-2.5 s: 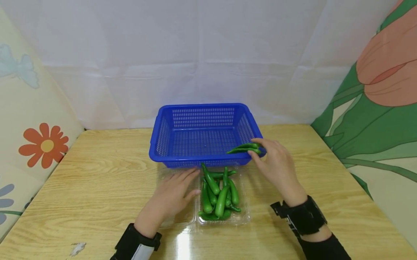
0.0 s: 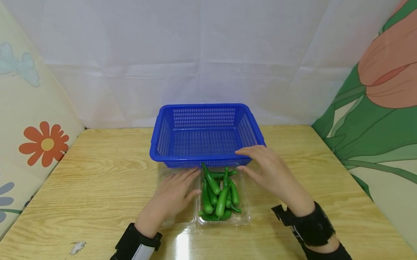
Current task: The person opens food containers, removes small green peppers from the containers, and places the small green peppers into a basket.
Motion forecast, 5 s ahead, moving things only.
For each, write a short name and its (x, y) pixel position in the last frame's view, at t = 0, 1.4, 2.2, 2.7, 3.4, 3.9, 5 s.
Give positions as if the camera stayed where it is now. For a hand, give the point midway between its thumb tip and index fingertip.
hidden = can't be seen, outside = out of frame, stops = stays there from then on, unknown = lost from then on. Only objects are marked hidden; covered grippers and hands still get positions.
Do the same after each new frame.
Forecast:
small green pepper: (222, 200) (222, 200) (222, 201) (222, 201) (221, 199) (221, 196) (221, 187)
right hand: (246, 162) (233, 195) (229, 204) (230, 204) (231, 199) (233, 194) (231, 187)

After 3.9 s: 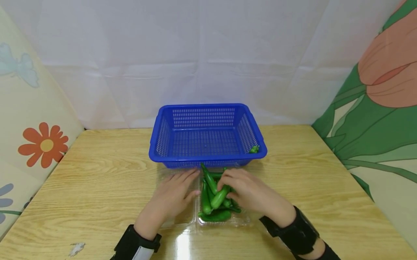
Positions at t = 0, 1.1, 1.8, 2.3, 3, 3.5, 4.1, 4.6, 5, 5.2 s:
small green pepper: (221, 196) (220, 187) (225, 172) (235, 156) (244, 150) (250, 149) (250, 150) (247, 151) (222, 151) (222, 151)
right hand: (233, 194) (230, 188) (238, 172) (249, 158) (258, 151) (262, 149) (263, 151) (261, 152) (259, 153) (255, 155)

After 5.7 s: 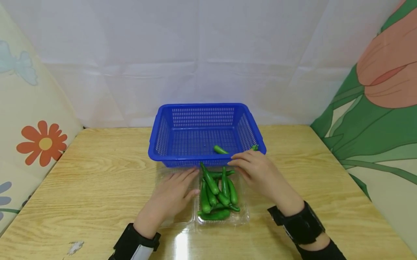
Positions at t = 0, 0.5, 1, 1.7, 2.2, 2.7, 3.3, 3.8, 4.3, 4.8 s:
small green pepper: (222, 198) (222, 198) (222, 198) (222, 198) (222, 198) (222, 197) (223, 194) (225, 187) (225, 184) (225, 181)
right hand: (241, 167) (234, 175) (233, 187) (234, 197) (233, 201) (232, 201) (232, 197) (239, 188) (240, 184) (238, 181)

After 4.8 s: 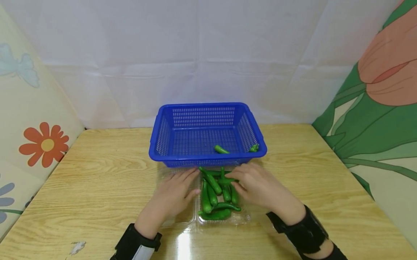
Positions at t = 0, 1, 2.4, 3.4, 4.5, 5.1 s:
small green pepper: (225, 181) (221, 174) (225, 152) (239, 150) (245, 150) (232, 152)
right hand: (239, 181) (233, 174) (245, 160) (250, 154) (254, 151) (253, 151)

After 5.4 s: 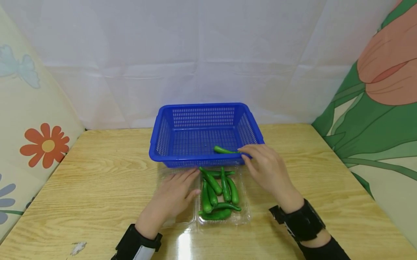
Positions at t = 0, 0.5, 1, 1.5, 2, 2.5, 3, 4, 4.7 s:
right hand: (250, 154) (241, 167) (237, 178) (235, 184) (235, 189) (234, 197) (232, 203) (229, 207) (231, 202)

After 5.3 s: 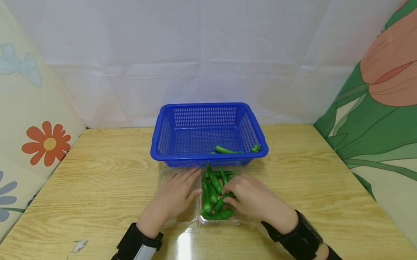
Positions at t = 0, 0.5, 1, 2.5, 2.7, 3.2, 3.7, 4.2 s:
small green pepper: (224, 198) (226, 193) (226, 188) (233, 158) (235, 156) (241, 150) stops
right hand: (233, 199) (233, 194) (235, 189) (244, 161) (246, 158) (251, 155) stops

